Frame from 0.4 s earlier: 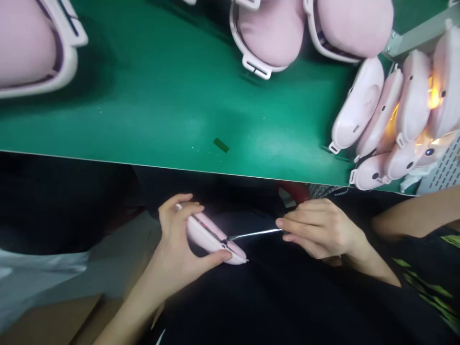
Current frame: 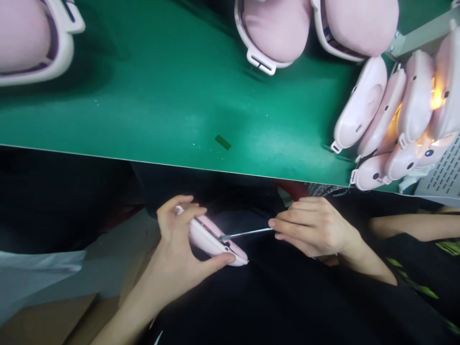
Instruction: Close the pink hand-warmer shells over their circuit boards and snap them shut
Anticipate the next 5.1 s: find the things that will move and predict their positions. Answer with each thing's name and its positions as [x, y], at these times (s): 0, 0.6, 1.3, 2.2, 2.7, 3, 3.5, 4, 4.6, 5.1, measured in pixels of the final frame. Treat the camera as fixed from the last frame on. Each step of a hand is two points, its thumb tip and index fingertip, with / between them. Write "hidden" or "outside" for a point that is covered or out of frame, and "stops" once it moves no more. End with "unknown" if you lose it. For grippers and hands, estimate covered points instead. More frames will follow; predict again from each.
black and yellow screwdriver: [270, 229] [268, 234] [249, 231] [269, 234] [324, 151] stops
pink hand warmer: [216, 239] [215, 238] [210, 233] [216, 248] [221, 189] [238, 164] [222, 181] hidden hidden hidden
left hand: [223, 246]/[203, 212] [224, 245]/[203, 212] [215, 229]/[197, 205] [215, 245]/[210, 232] unknown
right hand: [275, 234]/[269, 224] [282, 235]/[268, 231] [255, 241]/[259, 242] [282, 238]/[270, 232] [248, 226]/[241, 183] [247, 179]/[235, 174] [245, 193]/[232, 179] outside unknown

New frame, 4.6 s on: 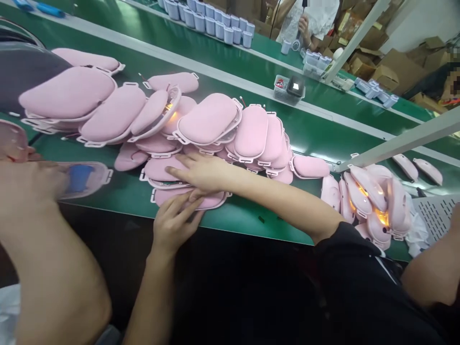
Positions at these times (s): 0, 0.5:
pink hand warmer: [188, 198] [237, 229]
pink hand warmer: [176, 171] [206, 193]
right hand: [192, 188]/[170, 167] [238, 268]/[225, 228]

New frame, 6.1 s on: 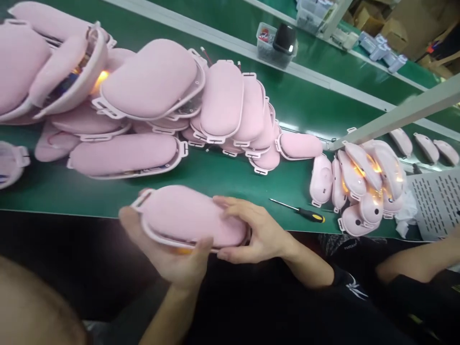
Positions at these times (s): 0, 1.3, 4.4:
pink hand warmer: [193, 218] [203, 223] [257, 203]
right hand: [214, 260]/[214, 216] [222, 249]/[209, 205] [283, 211]/[286, 195]

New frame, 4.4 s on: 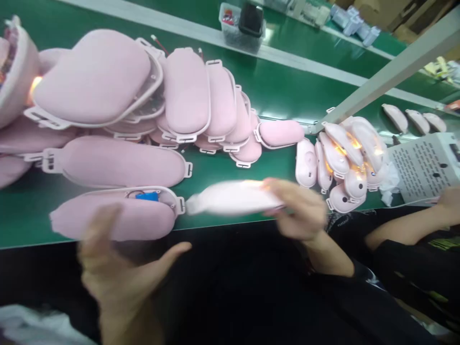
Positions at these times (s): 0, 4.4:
pink hand warmer: [116, 215] [207, 214]
left hand: [185, 240]/[126, 210] [204, 223]/[191, 210]
right hand: [264, 202]/[263, 185] [217, 234]/[204, 212]

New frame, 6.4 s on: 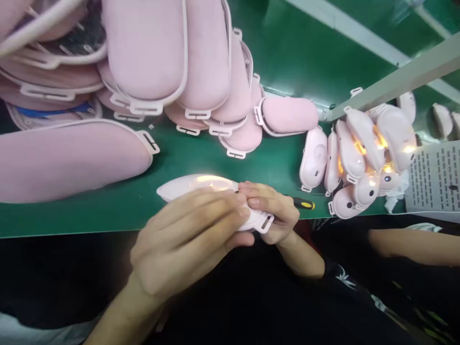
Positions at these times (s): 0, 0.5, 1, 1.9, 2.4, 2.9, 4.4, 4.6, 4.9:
pink hand warmer: [212, 199] [228, 187] [225, 171] [344, 134] [386, 166] hidden hidden hidden hidden
pink hand warmer: [72, 160] [72, 160] [72, 160] [72, 160] [162, 182] [144, 242] [195, 208] [162, 208] [180, 236]
left hand: [228, 221]/[222, 200] [222, 206]/[230, 190] [218, 187]/[227, 170] unknown
right hand: [241, 222]/[236, 204] [219, 212]/[219, 191] [223, 189]/[221, 171] [351, 157]/[366, 128] [327, 179]/[349, 144] [191, 298]/[160, 208] [237, 228]/[237, 181] [207, 254]/[217, 182] [173, 266]/[172, 227]

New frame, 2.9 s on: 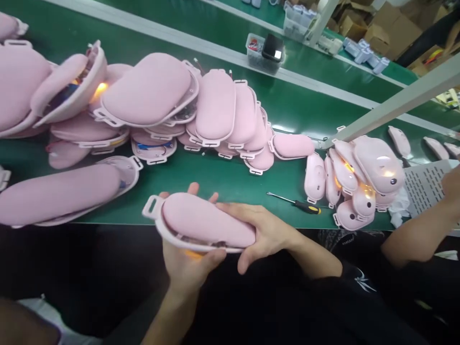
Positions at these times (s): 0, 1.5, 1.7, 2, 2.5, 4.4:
pink hand warmer: [205, 223] [232, 207] [207, 208] [227, 220] [272, 205] [382, 153]
pink hand warmer: [68, 194] [68, 194] [68, 194] [68, 194] [68, 194] [31, 193]
left hand: [232, 242]/[161, 194] [208, 218]/[196, 212] [202, 213]/[193, 202] [227, 229]/[225, 215] [248, 211]/[254, 201] [113, 192]/[107, 180]
right hand: [229, 270]/[215, 203] [266, 206]/[263, 184] [243, 232]/[254, 182] [226, 233]/[230, 207] [290, 219]/[288, 196] [368, 139]/[368, 146]

